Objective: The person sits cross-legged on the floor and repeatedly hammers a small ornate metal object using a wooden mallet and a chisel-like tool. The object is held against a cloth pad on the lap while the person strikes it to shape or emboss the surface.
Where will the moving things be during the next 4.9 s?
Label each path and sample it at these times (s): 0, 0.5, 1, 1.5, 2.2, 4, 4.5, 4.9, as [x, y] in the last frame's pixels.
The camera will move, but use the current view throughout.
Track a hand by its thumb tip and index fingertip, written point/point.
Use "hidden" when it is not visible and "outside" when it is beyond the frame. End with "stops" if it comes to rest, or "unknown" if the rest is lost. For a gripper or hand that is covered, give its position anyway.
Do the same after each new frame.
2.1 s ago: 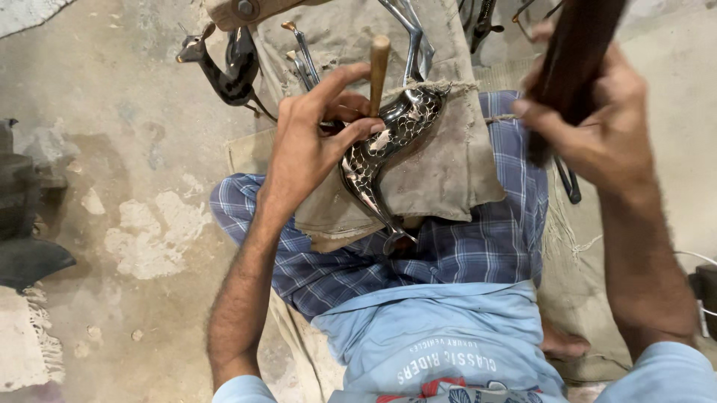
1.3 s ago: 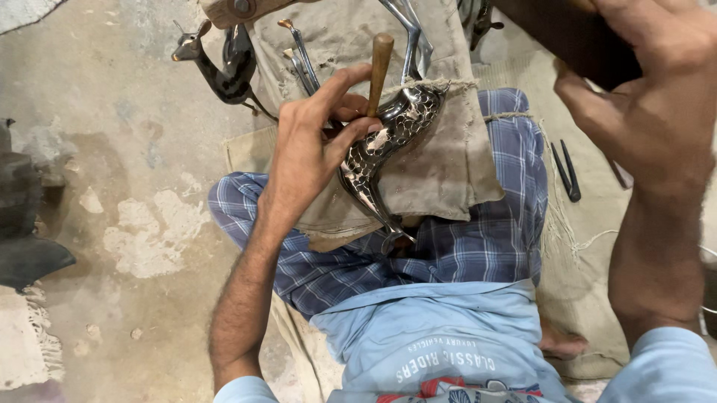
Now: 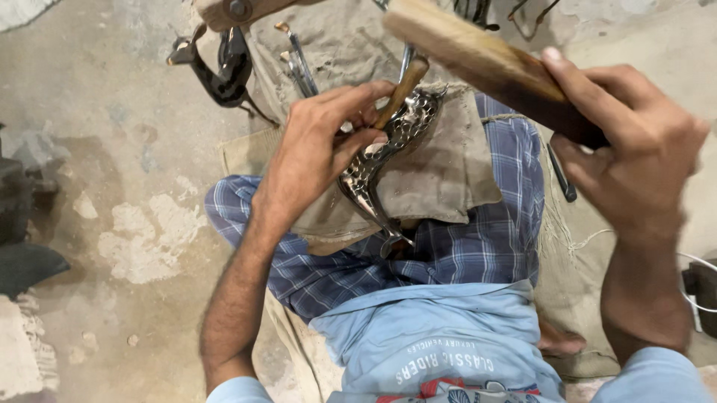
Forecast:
flat wooden mallet: [504, 69] [582, 198] [527, 98] [498, 50] outside [361, 17] [354, 24] [410, 22]
wooden-handled chisel: [399, 96] [425, 159] [367, 76] [367, 79] [346, 83] [319, 117] [324, 114] [338, 102]
left hand: [380, 140]/[391, 89] [386, 158]/[420, 141] [370, 122]/[362, 72] [368, 120]/[364, 68] [360, 124]/[337, 77] [353, 136]/[310, 112] [354, 135]/[314, 107] [357, 134]/[331, 95]
right hand: [554, 120]/[558, 51] [514, 199]/[543, 167] [537, 160]/[559, 94] [569, 81]/[574, 30] [571, 22]/[565, 22] [508, 26]/[512, 5] [516, 31]/[515, 5] [525, 44]/[524, 17]

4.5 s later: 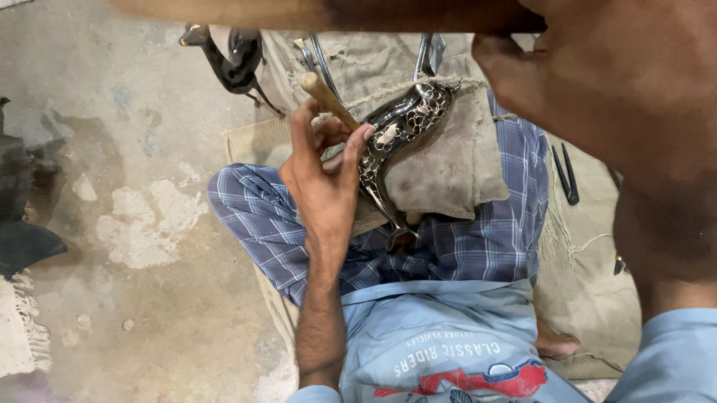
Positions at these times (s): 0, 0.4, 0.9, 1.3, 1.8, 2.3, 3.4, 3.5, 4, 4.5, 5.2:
flat wooden mallet: [370, 13] [426, 14] [522, 43] [507, 127] [513, 162] [521, 104] [541, 72] [534, 87] [571, 137] [583, 181] [520, 107]
wooden-handled chisel: [334, 105] [349, 94] [399, 93] [422, 119] [420, 114] [356, 89] [400, 110] [417, 119] [426, 136] [432, 142] [345, 108]
left hand: [364, 127]/[325, 97] [367, 127]/[342, 86] [386, 137]/[390, 86] [390, 149]/[422, 108] [378, 137]/[414, 108] [365, 130]/[349, 81] [384, 144]/[395, 99] [390, 153]/[412, 109] [385, 154]/[427, 123] [386, 153]/[425, 128] [365, 135]/[331, 94]
right hand: [536, 26]/outside [542, 40]/[543, 13] [567, 89]/[571, 27] [530, 169]/[560, 117] [517, 204]/[547, 149] [543, 116]/[528, 68] [541, 137]/[571, 80] [528, 158]/[563, 108] [521, 208]/[556, 155] [506, 223]/[534, 187] [543, 135]/[527, 78]

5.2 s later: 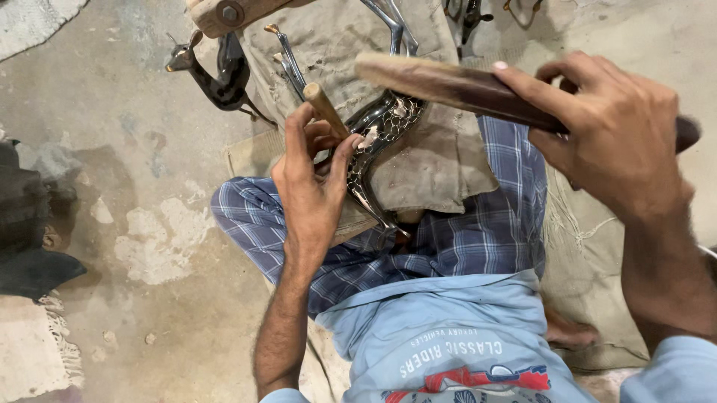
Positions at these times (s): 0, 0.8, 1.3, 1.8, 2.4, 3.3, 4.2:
flat wooden mallet: [504, 97] [437, 33] [518, 48] [497, 93] [581, 99] [488, 157] [588, 102]
wooden-handled chisel: [330, 115] [335, 112] [370, 111] [381, 112] [407, 122] [417, 136] [414, 120]
left hand: [353, 139]/[315, 103] [357, 143]/[325, 104] [366, 147]/[358, 100] [372, 150]/[368, 99] [380, 155]/[401, 111] [390, 162]/[416, 120] [381, 150]/[402, 104]
right hand: [531, 124]/[506, 69] [536, 59]/[506, 5] [570, 87]/[565, 23] [553, 121]/[551, 52] [518, 181]/[550, 120] [509, 225]/[518, 156] [518, 170]/[546, 111]

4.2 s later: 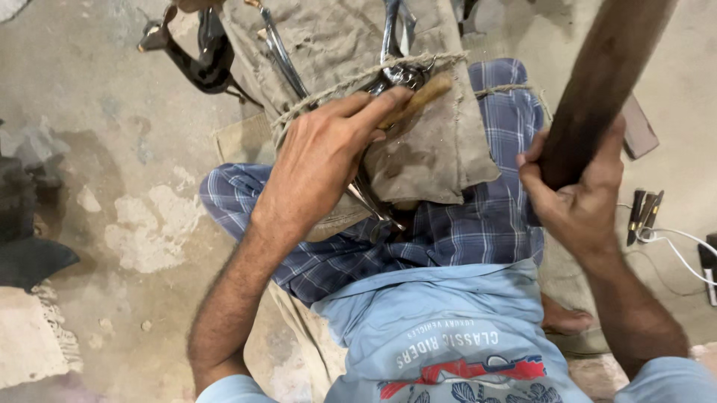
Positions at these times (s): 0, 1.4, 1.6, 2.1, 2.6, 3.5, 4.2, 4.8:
flat wooden mallet: [603, 84] [476, 69] [497, 59] [504, 90] [511, 96] [575, 51] [480, 62] [449, 99]
wooden-handled chisel: [412, 105] [366, 109] [374, 97] [399, 109] [371, 104] [397, 100] [347, 121] [353, 122]
left hand: [377, 138]/[399, 88] [363, 135]/[349, 93] [368, 131]/[359, 85] [381, 139]/[390, 88] [372, 130]/[360, 85] [378, 130]/[383, 84] [363, 129]/[339, 106] [355, 149]/[343, 143]
right hand: [523, 157]/[556, 95] [584, 81]/[548, 36] [577, 100]/[562, 56] [563, 113]/[570, 67] [546, 123]/[530, 64] [588, 93]/[585, 37] [556, 77]/[512, 30] [563, 60]/[494, 49]

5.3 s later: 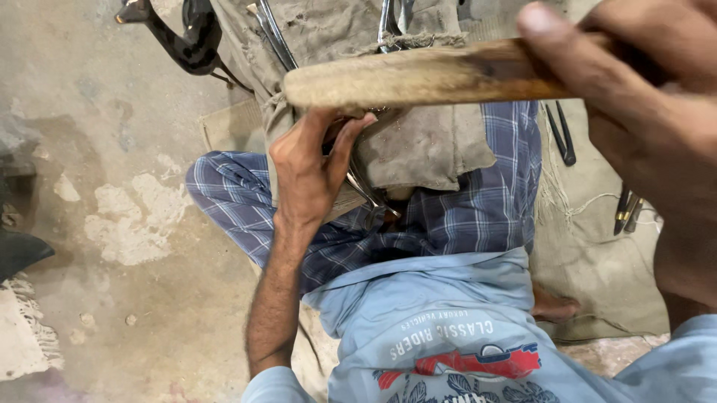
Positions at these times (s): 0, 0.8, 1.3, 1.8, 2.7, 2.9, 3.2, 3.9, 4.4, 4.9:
flat wooden mallet: [465, 73] [574, 101] [531, 69] [525, 85] [652, 43] [566, 21] [525, 10] [460, 31] [352, 52] [300, 90]
wooden-handled chisel: [350, 111] [395, 110] [422, 110] [429, 104] [410, 92] [388, 84] [350, 86] [326, 99] [322, 116] hidden
left hand: [358, 125]/[345, 114] [378, 129]/[389, 91] [376, 126]/[424, 91] [376, 118]/[425, 84] [378, 118]/[399, 74] [370, 112]/[377, 69] [354, 110]/[338, 71] [352, 115]/[316, 83] [355, 118]/[323, 102] [355, 119]/[330, 108]
right hand: [570, 69]/[532, 41] [589, 98]/[621, 58] [557, 109]/[576, 69] [547, 111]/[572, 69] [568, 79]/[595, 40] [600, 54]/[596, 30] [607, 32]/[578, 3] [565, 36]/outside [530, 15]/outside [475, 48]/outside

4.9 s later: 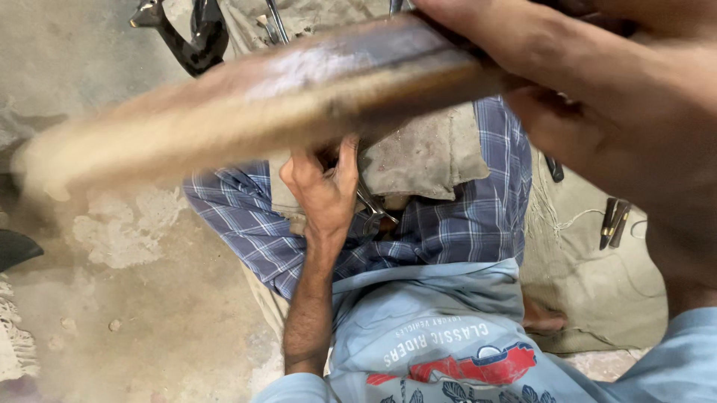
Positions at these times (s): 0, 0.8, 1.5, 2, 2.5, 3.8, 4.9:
flat wooden mallet: [314, 95] [463, 76] [519, 94] [510, 85] [620, 63] [423, 25] [570, 12]
wooden-handled chisel: hidden hidden [394, 111] [418, 88] [429, 91] [334, 88] [364, 90]
left hand: [355, 128]/[330, 116] [363, 127]/[355, 111] [380, 129]/[388, 93] [391, 119]/[417, 70] [387, 120]/[423, 75] [350, 108]/[318, 74] [367, 114]/[351, 76]
right hand: [482, 63]/[443, 12] [583, 66]/[546, 32] [574, 95]/[574, 55] [541, 120]/[539, 71] [595, 87]/[604, 56] [575, 28]/[562, 12] [584, 32]/[555, 12]

